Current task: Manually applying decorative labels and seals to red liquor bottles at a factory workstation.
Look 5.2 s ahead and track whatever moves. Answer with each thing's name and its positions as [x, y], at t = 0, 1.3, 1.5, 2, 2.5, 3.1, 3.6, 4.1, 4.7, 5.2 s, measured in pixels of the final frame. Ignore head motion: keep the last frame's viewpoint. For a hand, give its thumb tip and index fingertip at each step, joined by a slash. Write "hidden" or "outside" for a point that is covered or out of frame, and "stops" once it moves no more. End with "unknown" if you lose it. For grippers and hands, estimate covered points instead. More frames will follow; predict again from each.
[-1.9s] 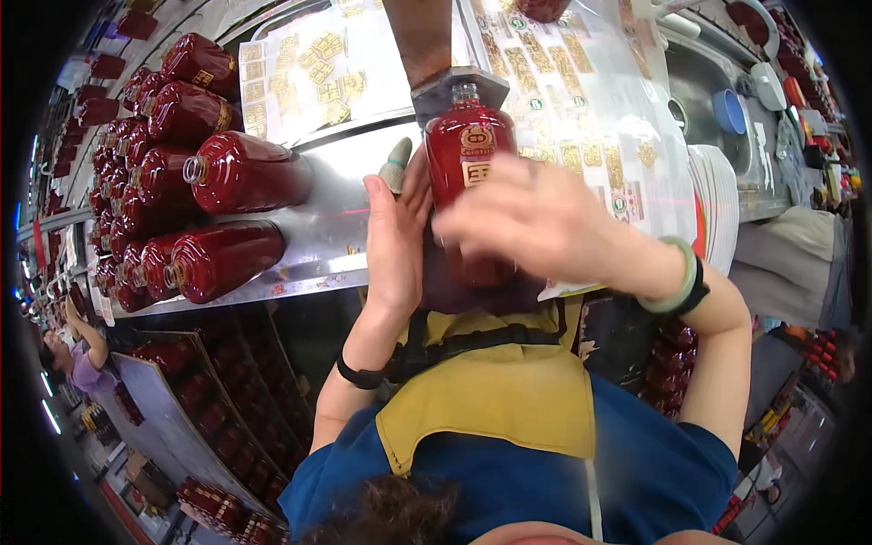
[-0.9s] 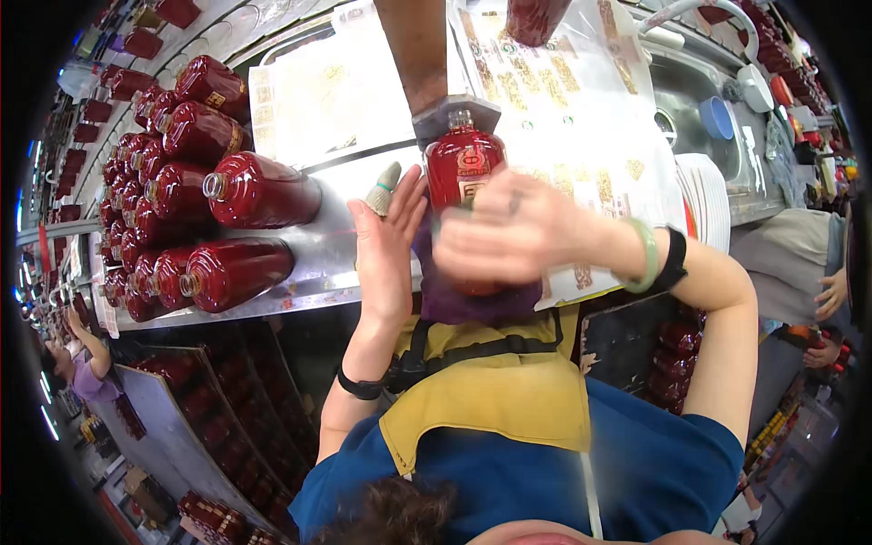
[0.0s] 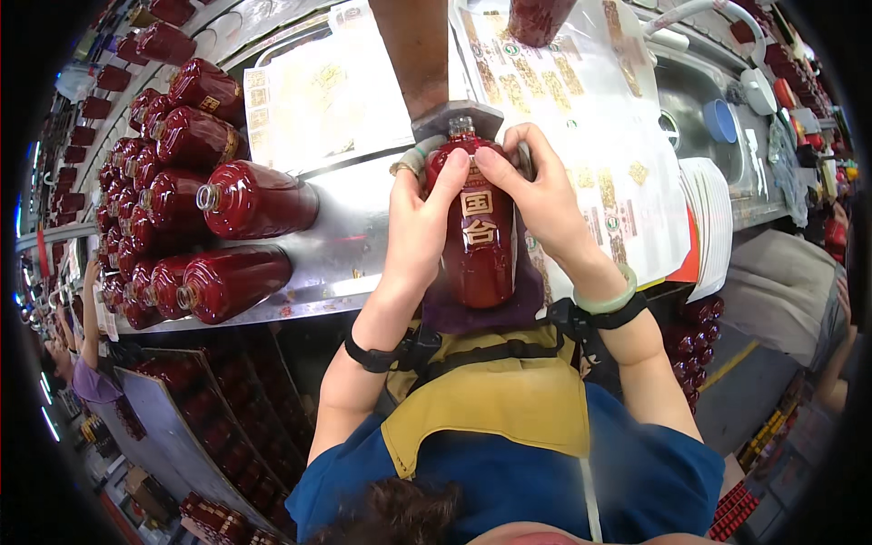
dark green scraper card: [522, 159] [457, 137] [442, 133] [663, 100] hidden hidden hidden hidden hidden hidden
gold label strip with green seal: hidden hidden hidden [621, 40] [621, 40] [621, 40] [611, 80] [624, 101] [637, 125] [637, 125]
left hand: [456, 154]/[450, 146] [420, 354]/[440, 268] [346, 320]/[364, 218] [340, 274]/[376, 207] [350, 272]/[389, 202] [337, 266]/[372, 195] [343, 255]/[382, 190] [314, 253]/[343, 191] [301, 193]/[330, 153] [303, 244]/[342, 177]
right hand: [477, 158]/[499, 154] [487, 259]/[469, 248] [476, 173]/[468, 161] [637, 86]/[647, 61] [580, 81]/[555, 56] [604, 90]/[587, 69] [628, 120]/[609, 104] [579, 116]/[575, 100] [657, 89]/[657, 90] [647, 100]/[629, 88]

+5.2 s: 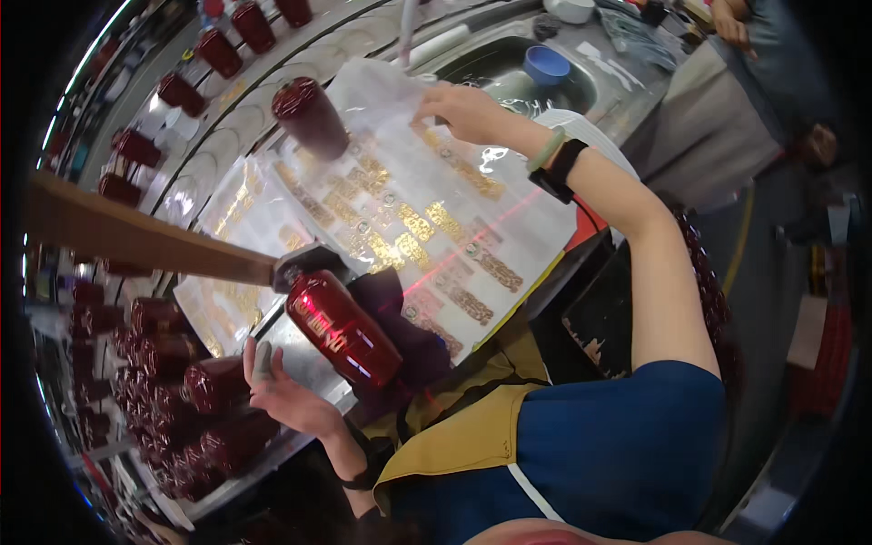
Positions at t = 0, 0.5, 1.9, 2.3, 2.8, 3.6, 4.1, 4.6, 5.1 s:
dark green scraper card: hidden hidden [400, 300] [421, 325] [410, 312] [407, 302] stops
gold label strip with green seal: [447, 151] [454, 147] [369, 355] [378, 382] [364, 356] [363, 345] stops
left hand: [249, 402]/[254, 348] [248, 408]/[266, 359] [354, 376]/[337, 346] [361, 402]/[341, 385] [342, 374]/[327, 349] [342, 361]/[329, 349] stops
right hand: [443, 118]/[422, 122] [448, 122]/[464, 117] [400, 344]/[398, 332] [403, 360]/[405, 342] [385, 340]/[398, 328] [382, 326]/[389, 316] stops

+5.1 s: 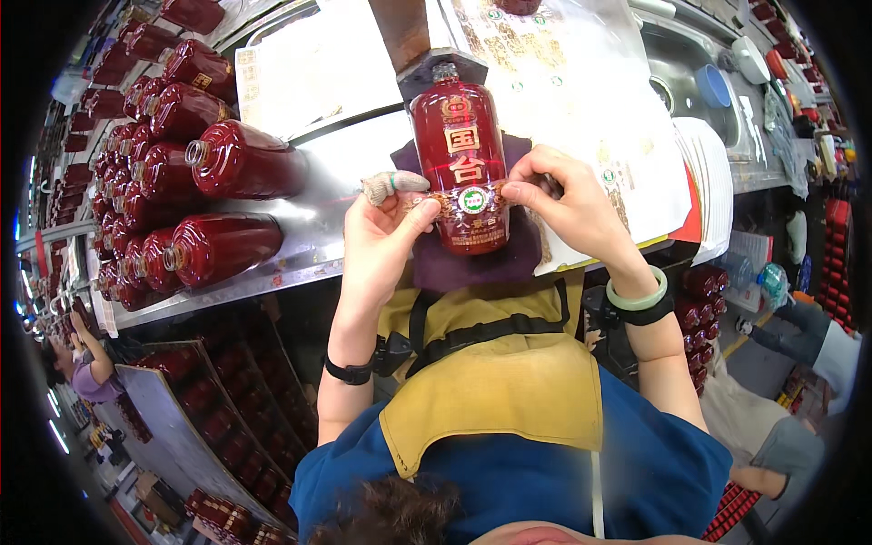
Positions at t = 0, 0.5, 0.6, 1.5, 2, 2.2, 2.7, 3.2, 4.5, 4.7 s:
dark green scraper card: [548, 185] [547, 186] [546, 186] [547, 185] [529, 195] [547, 177] [548, 199] hidden [527, 196] [527, 194]
gold label strip with green seal: [471, 202] [472, 202] [471, 202] [472, 202] [473, 202] [476, 200] [478, 200] [497, 181] [470, 204] [477, 201]
left hand: [433, 204]/[422, 183] [435, 205]/[422, 185] [435, 205]/[422, 185] [434, 204]/[423, 184] [436, 206]/[418, 181] [429, 202]/[417, 178] [423, 205]/[397, 171] [497, 279]/[462, 213] [461, 239]/[435, 188] [482, 253]/[467, 192]
right hand: [507, 191]/[513, 188] [504, 194]/[514, 190] [504, 194]/[514, 190] [505, 193]/[515, 189] [537, 169]/[531, 150] [546, 160]/[538, 144] [504, 237]/[520, 154] [485, 250]/[514, 142] [482, 197]/[494, 145] [502, 186]/[501, 146]

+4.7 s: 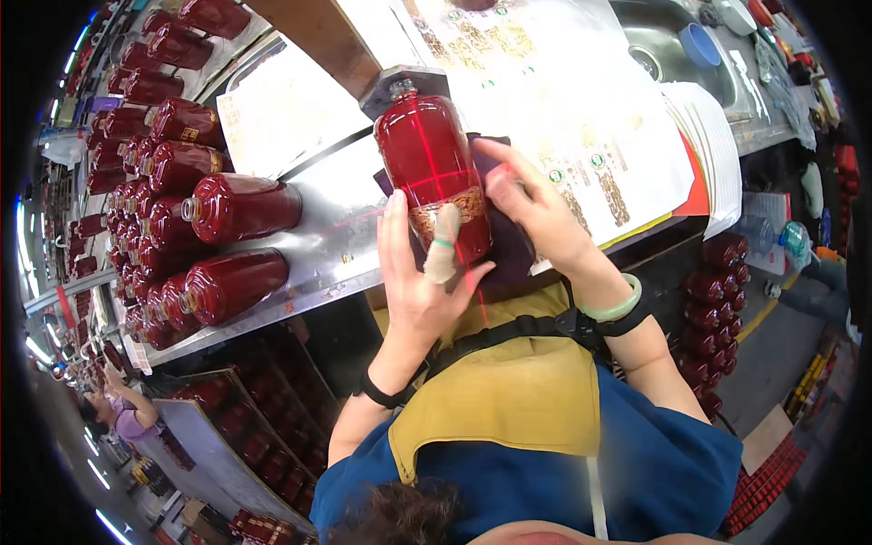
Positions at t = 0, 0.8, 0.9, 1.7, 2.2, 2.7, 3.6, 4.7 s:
dark green scraper card: [508, 195] [508, 186] [518, 174] [511, 188] [516, 173] [492, 212] [521, 202] [493, 217]
gold label strip with green seal: [455, 211] [435, 214] [457, 209] [449, 209] [449, 210] [446, 212] [450, 203] [446, 215]
left hand: [476, 259]/[443, 204] [462, 242]/[391, 178] [466, 242]/[387, 178] [443, 220]/[412, 168] [441, 222]/[401, 165] [394, 314]/[357, 193] [466, 246]/[392, 183] [417, 205]/[385, 163]
right hand: [479, 192]/[478, 150] [517, 167]/[509, 152] [520, 161]/[512, 146] [466, 221]/[471, 153] [488, 197]/[491, 137] [494, 286]/[477, 275] [526, 187]/[530, 163] [492, 200]/[495, 179]

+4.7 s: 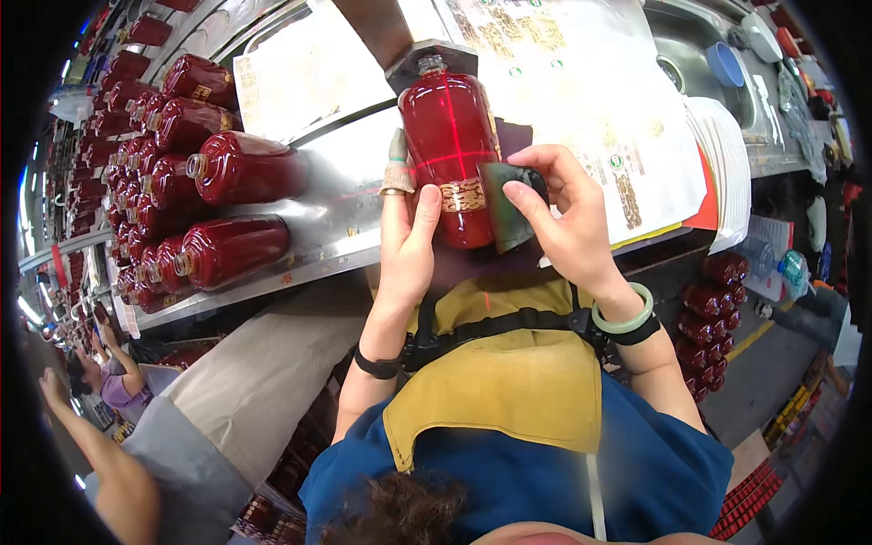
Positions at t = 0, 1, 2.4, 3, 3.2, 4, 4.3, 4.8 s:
dark green scraper card: [511, 203] [528, 198] [444, 212] [448, 175] [450, 173] [457, 167] [449, 168] [423, 89]
left hand: [434, 183]/[404, 137] [459, 216]/[404, 143] [489, 227]/[401, 167] [472, 226]/[402, 168] [480, 225]/[401, 161] [476, 226]/[408, 162] [478, 224]/[401, 161] [484, 226]/[397, 162]
right hand: [512, 185]/[517, 164] [523, 185]/[530, 163] [484, 183]/[465, 178] [490, 178]/[477, 169] [474, 222]/[461, 217] [493, 196]/[479, 193] [483, 199]/[472, 198] [448, 105]/[443, 90]

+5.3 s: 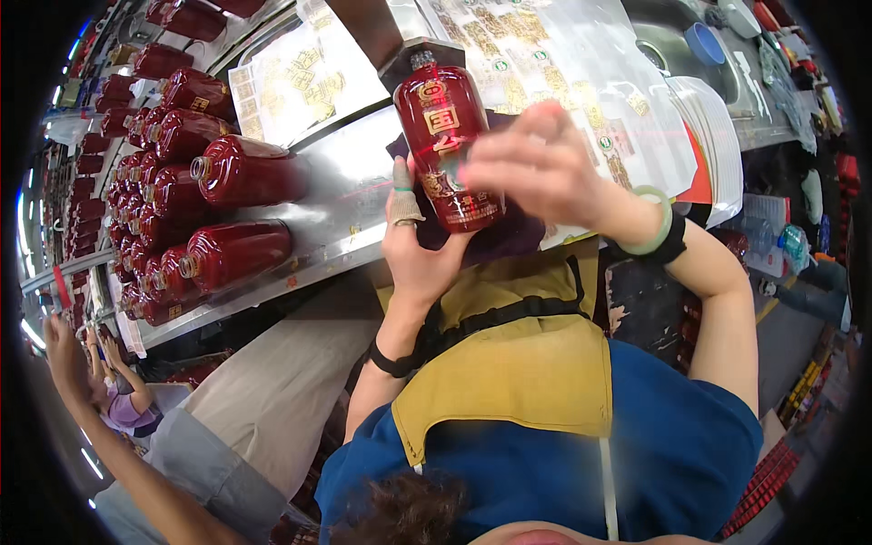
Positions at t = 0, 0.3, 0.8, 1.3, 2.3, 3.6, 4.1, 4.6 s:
dark green scraper card: [454, 170] [453, 187] [466, 151] [489, 139] [530, 119] [482, 195] [496, 175] [512, 155]
gold label strip with green seal: [448, 180] [441, 183] [437, 182] [460, 176] [456, 183] [459, 174] [481, 169] [470, 172]
left hand: [470, 217]/[402, 161] [486, 218]/[409, 156] [478, 214]/[407, 154] [473, 214]/[411, 158] [477, 214]/[490, 161] [472, 213]/[411, 154] [466, 220]/[411, 159] [467, 200]/[407, 147]
right hand: [489, 196]/[480, 192] [491, 215]/[474, 206] [498, 159]/[484, 150] [495, 222]/[471, 223] [528, 104]/[537, 81] [515, 197]/[503, 190] [512, 242]/[493, 237] [513, 142]/[522, 117]

